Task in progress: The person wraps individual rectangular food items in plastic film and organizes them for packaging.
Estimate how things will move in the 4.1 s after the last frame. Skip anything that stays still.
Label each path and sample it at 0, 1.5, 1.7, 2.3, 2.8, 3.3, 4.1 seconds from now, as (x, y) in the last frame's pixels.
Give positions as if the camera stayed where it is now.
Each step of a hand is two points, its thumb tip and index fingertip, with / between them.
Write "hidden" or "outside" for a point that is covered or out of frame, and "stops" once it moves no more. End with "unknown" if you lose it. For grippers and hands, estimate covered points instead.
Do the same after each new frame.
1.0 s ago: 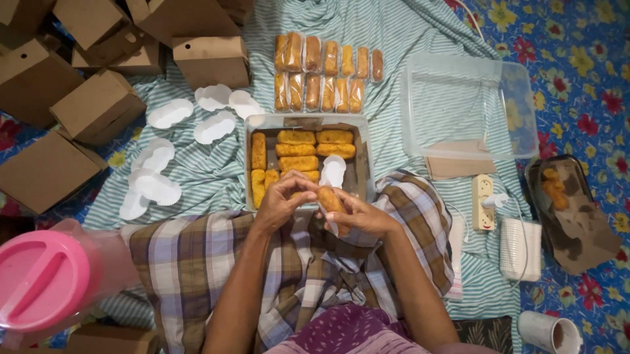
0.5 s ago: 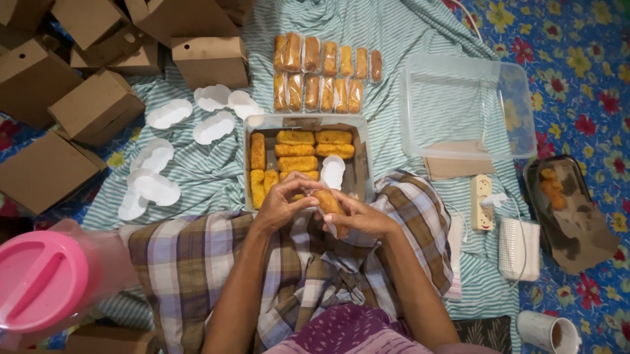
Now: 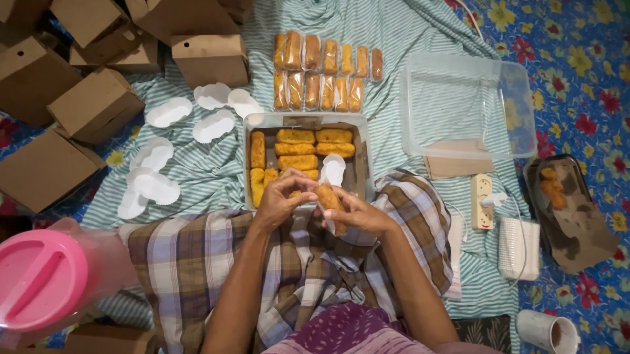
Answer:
breaded food roll in clear plastic wrapper: (331, 205) (347, 173) (347, 174) (344, 175) (342, 174) (337, 175) (324, 167)
right hand: (325, 214)/(314, 185) (347, 166)/(345, 163) (347, 165)/(341, 164) (346, 166)/(336, 165) (340, 169)/(337, 166) (333, 173)/(331, 169) (317, 175)/(323, 153)

